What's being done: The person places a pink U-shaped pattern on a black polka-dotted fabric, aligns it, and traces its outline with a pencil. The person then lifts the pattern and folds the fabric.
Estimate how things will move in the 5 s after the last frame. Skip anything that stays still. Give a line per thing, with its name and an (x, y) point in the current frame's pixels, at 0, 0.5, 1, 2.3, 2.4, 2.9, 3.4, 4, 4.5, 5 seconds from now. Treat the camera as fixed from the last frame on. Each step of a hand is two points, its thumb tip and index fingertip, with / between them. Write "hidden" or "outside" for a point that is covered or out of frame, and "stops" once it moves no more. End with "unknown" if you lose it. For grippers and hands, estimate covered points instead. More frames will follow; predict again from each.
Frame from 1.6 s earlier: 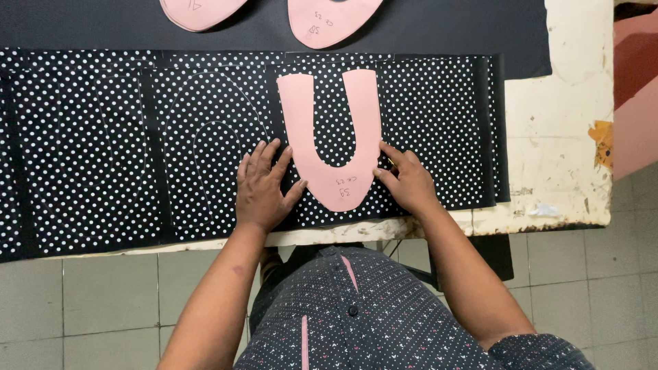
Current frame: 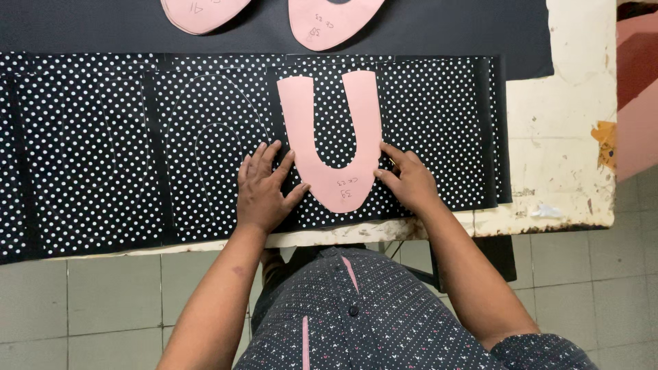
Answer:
thin pencil: (392, 163) (390, 163) (389, 164) (388, 165) (387, 164) (385, 165) (385, 166) (386, 162) (312, 137) (291, 164)
left hand: (308, 186)/(292, 154) (306, 186)/(291, 154) (307, 185)/(290, 154) (303, 186)/(287, 152) (302, 186)/(286, 152) (299, 185)/(285, 152) (300, 186)/(284, 152) (302, 186)/(301, 163) (323, 196)/(311, 176) (327, 199)/(324, 191)
right hand: (378, 174)/(382, 145) (377, 174)/(381, 146) (376, 174)/(380, 146) (373, 174)/(378, 145) (372, 174)/(378, 146) (370, 174)/(376, 147) (369, 175)/(375, 146) (372, 173)/(377, 146) (315, 138)/(319, 137) (289, 169)/(292, 164)

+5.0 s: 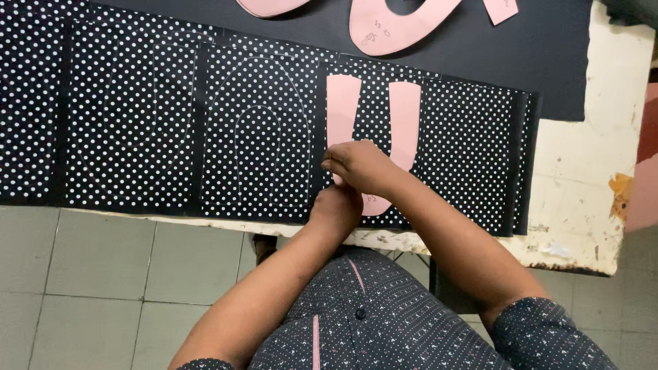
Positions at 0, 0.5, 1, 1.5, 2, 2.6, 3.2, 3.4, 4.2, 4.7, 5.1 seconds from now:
thin pencil: (326, 160) (330, 87) (332, 67) (366, 75) (363, 114) (387, 169) (398, 133) (396, 112) (398, 81) (417, 82) (429, 87)
left hand: (349, 201)/(346, 192) (351, 174)/(352, 163) (348, 172)/(345, 139) (353, 191)/(347, 140) (353, 197)/(345, 144) (353, 194)/(346, 145) (362, 168)/(372, 152) (360, 170)/(389, 147) stops
right hand: (324, 165)/(326, 161) (326, 86)/(330, 84) (327, 62)/(330, 61) (365, 69)/(369, 67) (365, 114)/(366, 112) (388, 171)/(389, 170) (400, 131)/(402, 131) (398, 107)/(400, 108) (397, 76)/(401, 76) (420, 76)/(420, 78) (432, 80)/(433, 82)

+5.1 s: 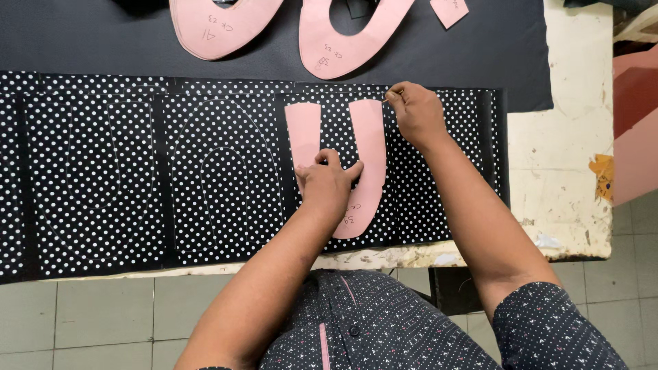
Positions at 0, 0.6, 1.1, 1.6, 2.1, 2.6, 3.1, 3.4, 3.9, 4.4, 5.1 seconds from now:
pink U-shaped paper pattern: (356, 202) (355, 202) (355, 202) (346, 206) (346, 199) (343, 208) (342, 205) (344, 235) (410, 149) (469, 111) (433, 128)
thin pencil: (387, 98) (389, 179) (379, 217) (346, 241) (326, 223) (304, 178) (395, 180) (399, 203) hidden hidden hidden
left hand: (329, 188)/(353, 161) (332, 182)/(355, 160) (335, 185)/(354, 161) (326, 213)/(331, 165) (306, 183)/(314, 170) (296, 176)/(312, 170) (297, 190)/(288, 182) (308, 214)/(310, 200) (386, 209)/(385, 184) (383, 214)/(382, 189) (398, 231)/(392, 189)
right hand: (387, 90)/(390, 91) (392, 181)/(394, 180) (378, 220)/(381, 217) (346, 245)/(349, 243) (326, 227)/(329, 223) (313, 181)/(309, 177) (393, 184)/(389, 171) (403, 198)/(389, 200) (463, 204)/(454, 202) (507, 183)/(502, 176) (470, 195)/(472, 176)

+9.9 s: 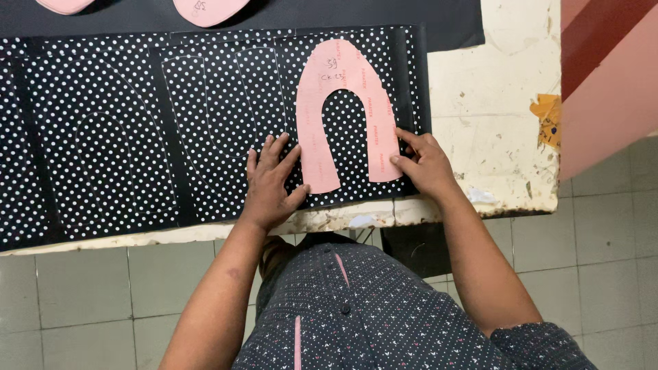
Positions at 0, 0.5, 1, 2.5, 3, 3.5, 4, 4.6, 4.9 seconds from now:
left hand: (307, 189)/(299, 148) (309, 187)/(300, 147) (314, 195)/(300, 148) (315, 197)/(307, 157) (307, 163)/(306, 146) (306, 171)/(323, 103) (306, 169)/(303, 98) (306, 172)/(315, 105) (305, 172)/(316, 104)
right hand: (394, 161)/(397, 131) (395, 162)/(398, 131) (394, 162)/(398, 132) (394, 164)/(398, 132) (393, 164)/(397, 133) (389, 143)/(394, 121) (384, 132)/(388, 99) (387, 132)/(387, 99) (407, 148)/(406, 138)

